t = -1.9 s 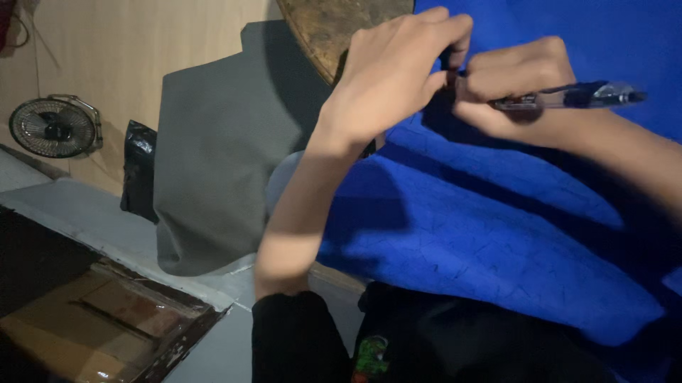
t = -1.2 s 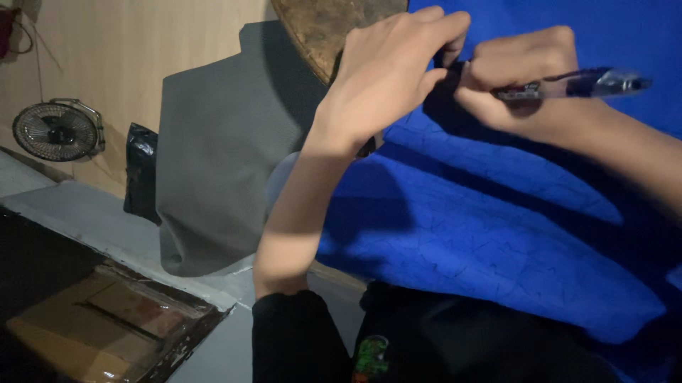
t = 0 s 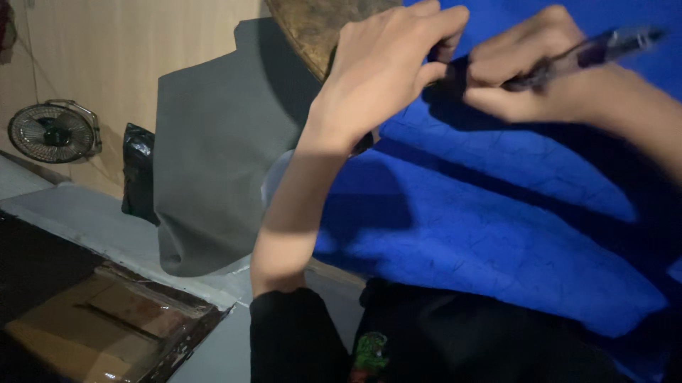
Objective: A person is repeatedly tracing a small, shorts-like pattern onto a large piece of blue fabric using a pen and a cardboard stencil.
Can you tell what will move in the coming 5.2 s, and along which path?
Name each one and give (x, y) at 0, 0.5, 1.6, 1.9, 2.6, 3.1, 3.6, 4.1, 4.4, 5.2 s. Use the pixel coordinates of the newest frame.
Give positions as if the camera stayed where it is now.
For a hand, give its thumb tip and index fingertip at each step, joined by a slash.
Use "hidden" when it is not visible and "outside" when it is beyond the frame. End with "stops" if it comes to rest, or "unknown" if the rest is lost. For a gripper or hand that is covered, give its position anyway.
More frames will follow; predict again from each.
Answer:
clear and black pen: (570, 60) (528, 20) (537, 4) (541, 1) outside (541, 3) (547, 2) outside (546, 3) (536, 43)
small cardboard stencil: (448, 73) (441, 81) (421, 38) (422, 39) (438, 60) (418, 62) (414, 61) (413, 65) (407, 67) (405, 63)
left hand: (446, 71)/(437, 52) (443, 66)/(428, 57) (425, 39)/(417, 28) (430, 66)/(431, 27) (434, 77)/(436, 48) (402, 57)/(391, 48) (392, 91)/(423, 57) (405, 84)/(419, 71) (404, 91)/(406, 77) (404, 82)/(400, 73)
right hand: (451, 81)/(519, 92) outside outside/(534, 4) outside/(545, 1) outside outside outside outside/(533, 1) outside/(527, 3) (411, 68)/(452, 68)

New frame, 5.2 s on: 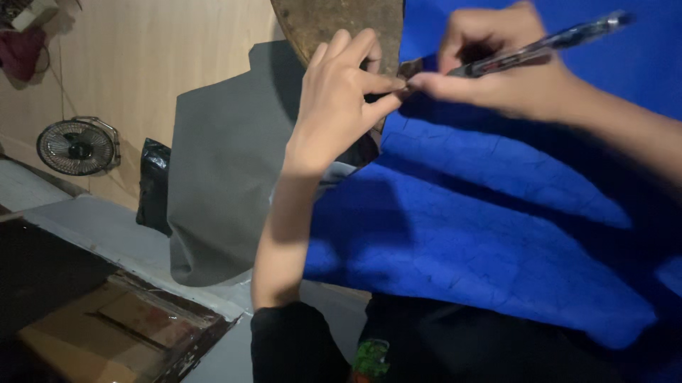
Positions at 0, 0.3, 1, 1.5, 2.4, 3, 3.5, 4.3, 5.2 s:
clear and black pen: (527, 53) (511, 40) (507, 78) (507, 79) (511, 50) (510, 52) (505, 55) (520, 42) (486, 7)
right hand: (414, 77)/(452, 77) (428, 67)/(470, 80) (420, 78)/(464, 98) (412, 81)/(462, 97) (424, 54)/(470, 75) (427, 60)/(461, 80) (421, 64)/(447, 80) (436, 49)/(474, 67) (418, 36)/(442, 50)

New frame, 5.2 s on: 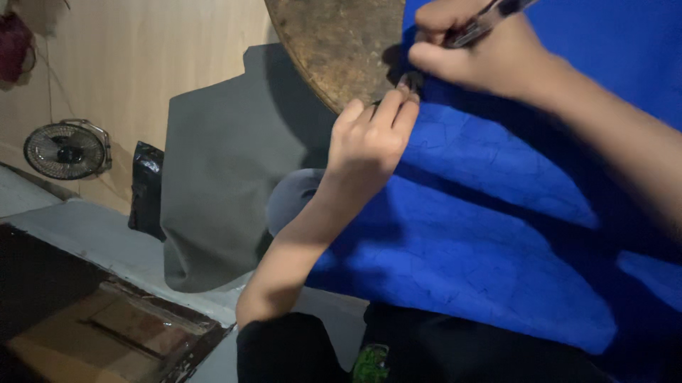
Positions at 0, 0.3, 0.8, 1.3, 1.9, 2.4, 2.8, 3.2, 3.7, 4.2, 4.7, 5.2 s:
clear and black pen: (485, 21) (477, 22) (452, 23) (480, 85) (474, 84) (477, 91) (524, 66) (580, 36) (611, 85) (642, 133) outside (669, 104)
small cardboard stencil: (410, 84) (411, 84) (407, 93) (390, 80) (389, 82) (386, 81) (387, 65) (389, 57) (430, 56) (487, 76) (539, 107) (525, 88)
left hand: (406, 97)/(410, 103) (403, 103)/(410, 95) (412, 101)/(412, 73) (392, 80)/(377, 54) (390, 82)/(374, 73) (384, 78)/(368, 64) (390, 64)/(378, 49) (389, 33)/(404, 33) (420, 41)/(442, 27) (477, 78)/(507, 54) (521, 104)/(571, 88) (531, 100)/(541, 75)
right hand: (417, 48)/(441, 63) (419, 47)/(450, 57) (459, 0)/(490, 13) (403, 94)/(450, 102) (396, 108)/(445, 102) (397, 114)/(436, 105) (430, 29)/(434, 29) (458, 39)/(495, 45) outside/(647, 28) (572, 141)/(572, 101) (599, 168)/(606, 104) (584, 103)/(584, 76)

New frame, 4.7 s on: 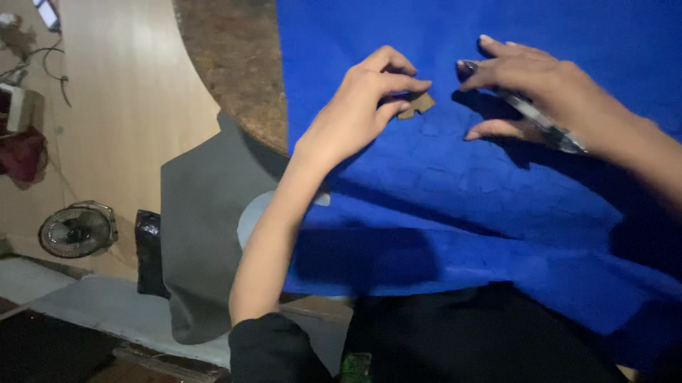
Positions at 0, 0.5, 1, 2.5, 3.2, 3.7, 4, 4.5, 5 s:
clear and black pen: (524, 106) (493, 81) (450, 66) (371, 90) (381, 46) (359, 72) (362, 70) (362, 81) (398, 24)
small cardboard stencil: (417, 104) (396, 93) (387, 87) (310, 79) (313, 78) (308, 80) (310, 80) (314, 80) (327, 78)
left hand: (405, 105)/(432, 85) (404, 101)/(405, 80) (281, 68)/(307, 49) (307, 76)/(298, 59) (310, 77)/(315, 67) (308, 75)/(314, 67) (310, 77)/(313, 68) (313, 72)/(315, 68) (315, 74)/(316, 66)
right hand: (478, 142)/(461, 91) (432, 94)/(428, 75) (403, 93)/(385, 83) (325, 81)/(322, 80) (309, 74)/(344, 80) (292, 81)/(325, 89) (301, 88)/(336, 83) (300, 92)/(325, 92) (332, 27)/(360, 45)

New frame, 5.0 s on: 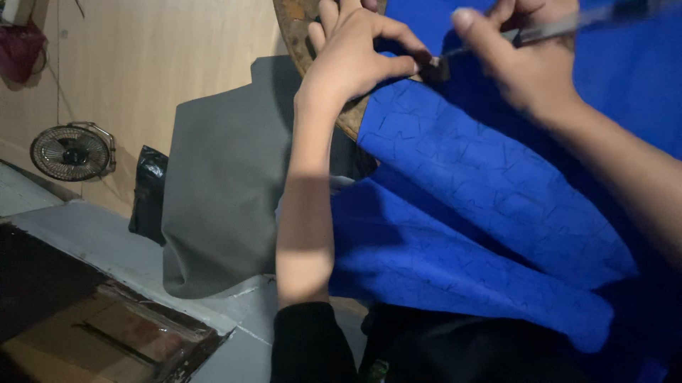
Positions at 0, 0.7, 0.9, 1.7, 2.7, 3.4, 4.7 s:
clear and black pen: (549, 30) (519, 79) (515, 80) (524, 70) (541, 59) (543, 43) (500, 15)
left hand: (423, 62)/(427, 52) (425, 66)/(431, 55) (425, 65)/(431, 59) (418, 68)/(429, 61) (420, 68)/(421, 88) (423, 94)/(432, 87) (406, 117)/(430, 85)
right hand: (462, 10)/(490, 42) (434, 58)/(477, 86) (432, 59)/(466, 87) (442, 60)/(479, 82) (447, 68)/(477, 83) (460, 34)/(496, 57) (434, 36)/(462, 44)

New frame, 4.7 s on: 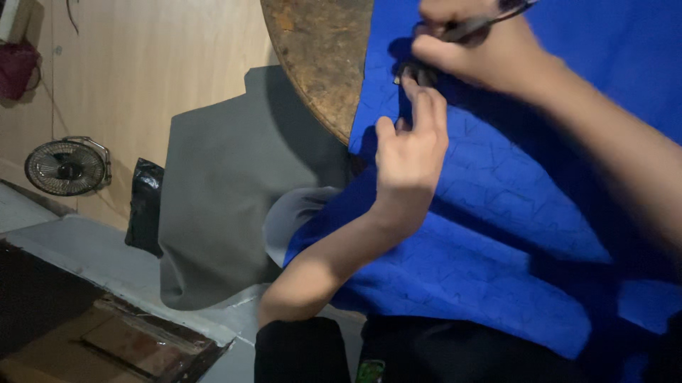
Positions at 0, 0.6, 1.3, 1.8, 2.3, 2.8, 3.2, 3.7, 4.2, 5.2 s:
clear and black pen: (480, 22) (457, 30) (441, 51) (473, 2) (518, 19) (575, 41) (510, 44) (515, 41) outside (619, 26)
small cardboard stencil: (412, 76) (420, 87) (417, 80) (415, 75) (477, 81) (464, 81) (464, 85) (465, 89) (465, 93) (469, 96)
left hand: (395, 122)/(417, 91) (410, 112)/(423, 109) (415, 118)/(427, 106) (422, 115)/(426, 77) (512, 133)/(482, 85) (516, 136)/(468, 88) (521, 134)/(467, 99) (517, 134)/(468, 109) (517, 146)/(469, 97) (462, 97)/(461, 87)
right hand: (419, 44)/(446, 50) (408, 53)/(443, 51) (397, 61)/(429, 61) (424, 10)/(450, 29) unknown

